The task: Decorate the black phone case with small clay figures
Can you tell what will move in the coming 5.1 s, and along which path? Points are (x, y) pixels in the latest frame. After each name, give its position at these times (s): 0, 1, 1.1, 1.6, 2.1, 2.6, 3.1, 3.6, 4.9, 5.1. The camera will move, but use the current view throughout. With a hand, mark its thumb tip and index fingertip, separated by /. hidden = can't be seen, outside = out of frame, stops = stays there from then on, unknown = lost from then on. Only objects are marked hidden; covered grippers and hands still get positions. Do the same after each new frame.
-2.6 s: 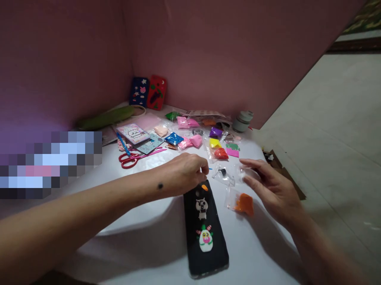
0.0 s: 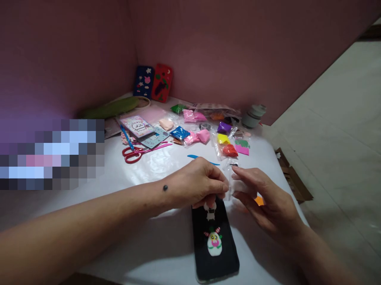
bag of white clay: (236, 184) (247, 171) (248, 172) (248, 171) (241, 175) (243, 184) (242, 185) (243, 185) (269, 164) (260, 173)
left hand: (229, 187)/(227, 196) (239, 199)/(239, 207) (238, 198)/(242, 207) (245, 194)/(238, 198) (222, 175)/(230, 188) (223, 181)/(230, 183) (230, 180)/(234, 184) (230, 181)/(229, 191) (228, 162)/(224, 169) (229, 167)/(225, 173)
right hand: (240, 192)/(232, 169) (249, 199)/(248, 203) (249, 205)/(248, 201) (249, 197)/(244, 197) (247, 194)/(249, 207) (235, 189)/(233, 168) (235, 189)/(233, 169) (236, 188)/(233, 166) (265, 159)/(264, 157) (258, 160)/(264, 165)

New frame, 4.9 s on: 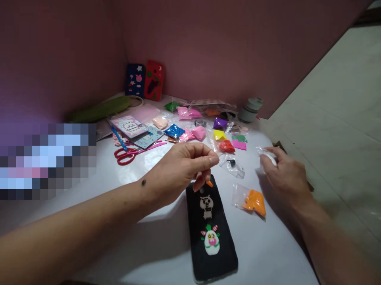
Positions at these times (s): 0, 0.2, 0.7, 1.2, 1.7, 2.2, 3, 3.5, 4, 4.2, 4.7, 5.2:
bag of white clay: (267, 158) (258, 168) hidden hidden hidden hidden (259, 164) stops
small piece of white clay: hidden hidden (222, 169) (218, 169) (231, 170) (230, 171) (228, 174) (226, 175) (227, 170) stops
left hand: (221, 159)/(217, 166) (223, 164)/(219, 170) (224, 165)/(221, 177) (224, 169)/(217, 178) (223, 168)/(227, 176) (225, 171)/(225, 181) (223, 177)/(227, 176) (223, 177)/(220, 184) (224, 174)/(221, 181) (225, 166)/(216, 173) (223, 163)/(216, 173) (218, 160)/(221, 167)
right hand: (262, 153)/(262, 151) (255, 154)/(262, 159) (248, 180)/(238, 167) (223, 175)/(214, 170) (237, 168)/(234, 171) (239, 167)/(241, 178) (230, 172)/(229, 180) (226, 174)/(228, 188) (226, 169)/(227, 181) (228, 167)/(227, 175) stops

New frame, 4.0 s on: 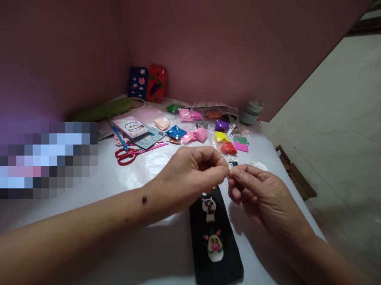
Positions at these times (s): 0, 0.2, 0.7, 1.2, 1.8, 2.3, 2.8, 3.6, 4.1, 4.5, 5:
small piece of white clay: (230, 169) (229, 167) (229, 168) (229, 167) (231, 166) (231, 163) (230, 164) (226, 164) (223, 169) (221, 173) (218, 179)
left hand: (227, 173)/(225, 180) (229, 165)/(220, 172) (226, 162)/(219, 172) (221, 160)/(225, 166) (225, 159)/(218, 168) (218, 158)/(216, 163) (217, 163)/(216, 169) (216, 183)/(214, 186) (207, 170)/(208, 172) (205, 169)/(206, 171) (215, 177)/(216, 176)
right hand: (230, 168)/(231, 181) (232, 166)/(231, 175) (232, 167)/(231, 173) (232, 166)/(232, 175) (232, 164)/(232, 172) (233, 160)/(232, 166) (231, 160)/(231, 167) (228, 163)/(227, 172) (225, 166)/(224, 176) (228, 177)/(230, 186) (224, 177)/(217, 184)

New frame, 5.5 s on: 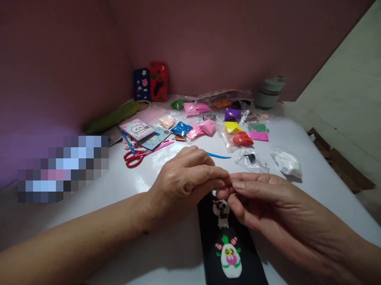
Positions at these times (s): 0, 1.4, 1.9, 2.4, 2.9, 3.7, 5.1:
pink sculpting tool: (182, 182) (182, 182) (182, 182) (192, 164) (186, 158) (185, 152) (173, 161)
left hand: (224, 180)/(230, 177) (224, 179)/(230, 178) (186, 162)/(183, 167) (180, 168)/(182, 174) (176, 164)/(178, 167) (191, 149)/(185, 154) (160, 141)/(160, 150)
right hand: (231, 187)/(221, 184) (226, 180)/(228, 190) (236, 166)/(237, 165) (235, 168)/(236, 167) (236, 166)/(239, 163) (236, 171)/(234, 167) (237, 166)/(240, 161)

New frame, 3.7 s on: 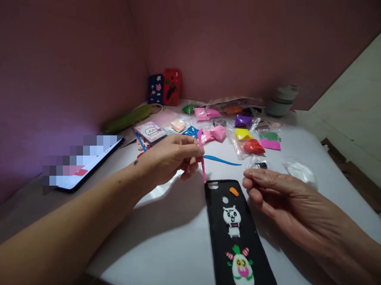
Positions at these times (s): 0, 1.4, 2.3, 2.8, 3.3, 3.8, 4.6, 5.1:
pink sculpting tool: (202, 157) (187, 165) stops
blue sculpting tool: (221, 161) (221, 161) (221, 161) (230, 162) (210, 157) (209, 145) (221, 164) (222, 165)
left hand: (204, 154)/(199, 158) (174, 144)/(173, 152) (169, 151)/(167, 158) (221, 159)/(221, 166) (216, 145)/(221, 153) (224, 147)/(236, 155) (239, 169)/(246, 175) (239, 173)/(246, 177)
right hand: (250, 179)/(248, 175) (251, 174)/(254, 169) (254, 174)/(255, 167) (260, 165)/(259, 162) (255, 168)/(255, 168) (249, 172)/(245, 173) (245, 173)/(241, 177) (246, 175)/(243, 178)

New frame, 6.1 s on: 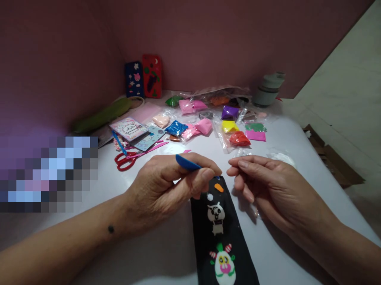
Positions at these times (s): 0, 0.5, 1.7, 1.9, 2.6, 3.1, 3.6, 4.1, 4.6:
blue sculpting tool: (194, 166) (204, 176) (207, 178) (207, 178) (207, 179) (207, 179) (206, 184) (206, 179) (206, 180)
left hand: (212, 174)/(220, 182) (215, 182)/(220, 191) (215, 185)/(221, 191) stops
right hand: (235, 161)/(229, 164) (233, 165)/(228, 164) (226, 172)/(218, 166) (226, 172)/(219, 166) (225, 171)/(218, 166) (227, 171)/(219, 167) (227, 173)/(220, 171) (226, 171)/(219, 167) (226, 172)/(219, 168)

